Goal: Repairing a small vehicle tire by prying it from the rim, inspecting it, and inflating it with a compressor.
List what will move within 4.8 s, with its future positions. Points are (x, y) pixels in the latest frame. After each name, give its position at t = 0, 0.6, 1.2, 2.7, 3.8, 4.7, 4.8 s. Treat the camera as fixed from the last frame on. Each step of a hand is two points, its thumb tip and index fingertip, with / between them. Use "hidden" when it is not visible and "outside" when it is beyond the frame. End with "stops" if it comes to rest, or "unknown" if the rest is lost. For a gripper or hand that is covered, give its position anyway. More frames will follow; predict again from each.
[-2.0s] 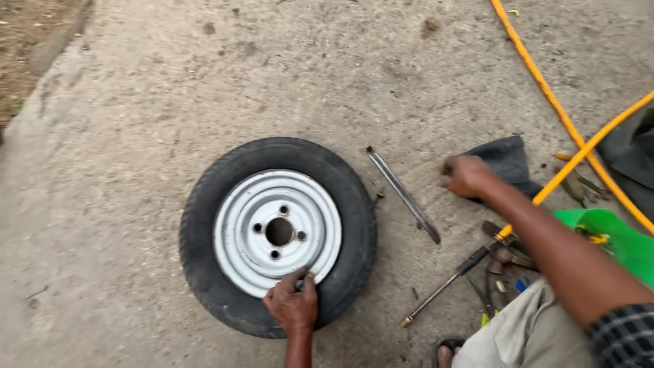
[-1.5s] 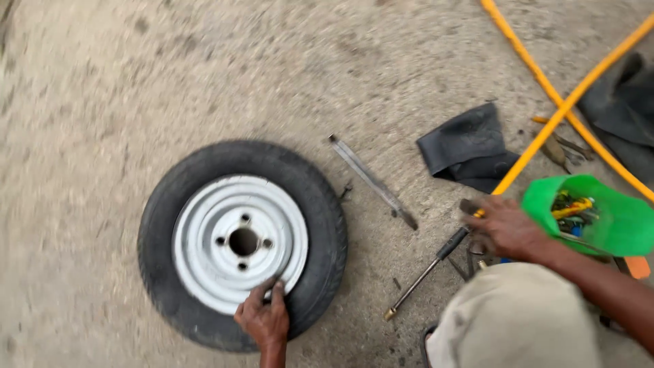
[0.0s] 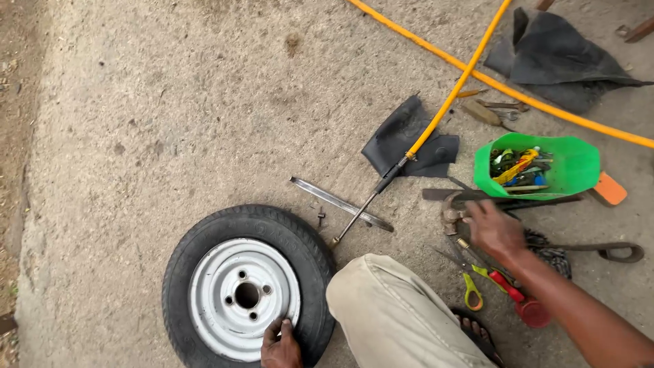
green plastic tool container: (536, 167) (553, 179) (531, 171) (531, 171) (531, 171) hidden hidden
small yellow-handled valve tool: (470, 93) (470, 93) (470, 93) hidden (450, 92) (307, 209) (267, 243)
left hand: (286, 321)/(281, 322) (286, 327)/(282, 328) (284, 335)/(280, 338) (281, 328)/(281, 331) (278, 316)/(273, 318) (285, 306)/(266, 301) (286, 310)/(265, 301)
right hand: (473, 222)/(472, 203) (523, 207)/(525, 195) (452, 151)/(472, 123) (457, 100)/(456, 87) (463, 96)/(461, 90) unknown

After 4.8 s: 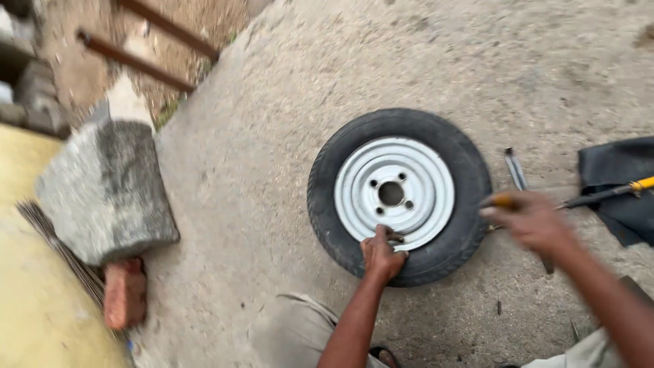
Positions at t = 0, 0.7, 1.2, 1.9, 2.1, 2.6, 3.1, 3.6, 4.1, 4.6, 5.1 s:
small yellow-handled valve tool: (500, 201) (423, 230) (428, 213) (414, 213) (413, 213) hidden hidden hidden hidden hidden hidden
left hand: (405, 256)/(390, 233) (412, 253)/(401, 229) (413, 238)/(402, 227) (411, 235)/(404, 227) (408, 231)/(404, 228) (408, 233)/(405, 232) (397, 230)/(396, 229) (395, 232)/(397, 229) (392, 230)/(391, 227) (396, 228)/(395, 227) (397, 226)/(394, 227)
right hand: (483, 213)/(480, 209) (423, 234)/(420, 228) (420, 220)/(426, 203) (410, 220)/(410, 206) (408, 220)/(410, 206) (405, 227)/(416, 220) (401, 216)/(411, 206) (408, 212)/(412, 203) (392, 223)/(396, 211) (385, 220)/(395, 216) (380, 222)/(395, 219)

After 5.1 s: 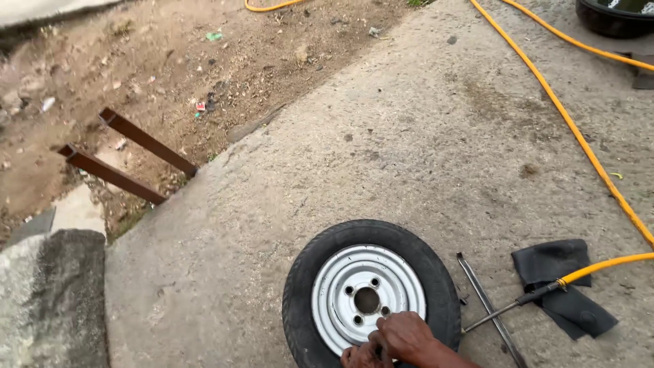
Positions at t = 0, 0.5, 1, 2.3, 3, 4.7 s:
left hand: (384, 345)/(380, 347) (387, 343)/(383, 342) (382, 351)/(380, 348) (388, 351)/(385, 360) (387, 358)/(383, 356) outside/(379, 346)
right hand: (375, 338)/(389, 334) (380, 339)/(389, 325) (385, 349)/(386, 333) stops

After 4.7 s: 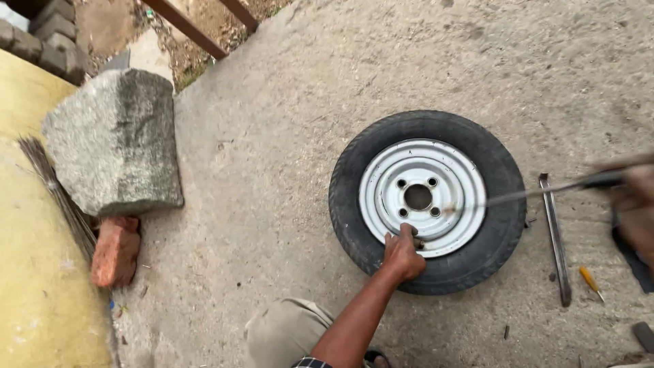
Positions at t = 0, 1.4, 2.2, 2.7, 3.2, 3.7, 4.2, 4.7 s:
yellow air hose with metal inflator nozzle: hidden (523, 202) (502, 218) (499, 210) (489, 216) (495, 213) (497, 208) (495, 213)
left hand: (412, 257)/(411, 231) (425, 253)/(413, 246) (430, 254)/(419, 249) stops

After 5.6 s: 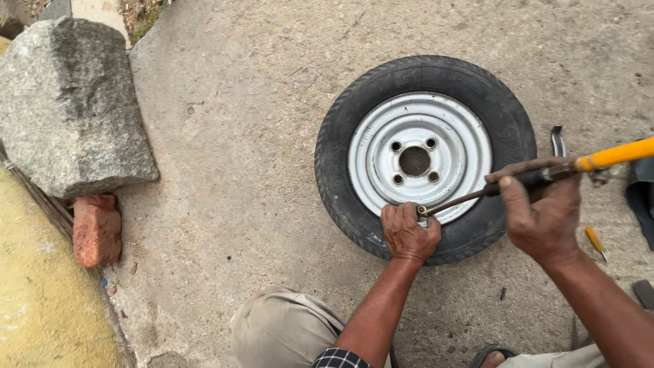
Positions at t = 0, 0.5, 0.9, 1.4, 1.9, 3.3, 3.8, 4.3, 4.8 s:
yellow air hose with metal inflator nozzle: (528, 179) (513, 179) (513, 174) (505, 178) (503, 175) stops
right hand: (502, 177)/(522, 165) (489, 180)/(506, 167) (490, 176)/(505, 164) (484, 177)/(496, 166) (481, 172)/(499, 163) (482, 168)/(499, 165) stops

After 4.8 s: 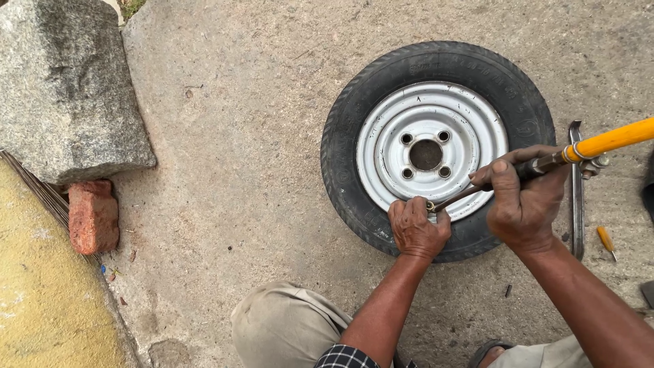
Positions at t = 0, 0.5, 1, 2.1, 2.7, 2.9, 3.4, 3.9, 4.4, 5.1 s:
yellow air hose with metal inflator nozzle: (526, 170) (526, 167) (533, 162) (523, 153) (517, 163) (522, 165) (521, 158) (528, 154) stops
right hand: (499, 162)/(519, 159) (497, 159)/(518, 155) (506, 154)/(525, 151) (501, 146)/(517, 142) (469, 155)/(511, 137) (477, 153)/(515, 141) (477, 150)/(516, 136) (482, 148)/(521, 131) (481, 148)/(519, 131) (473, 148)/(519, 130)

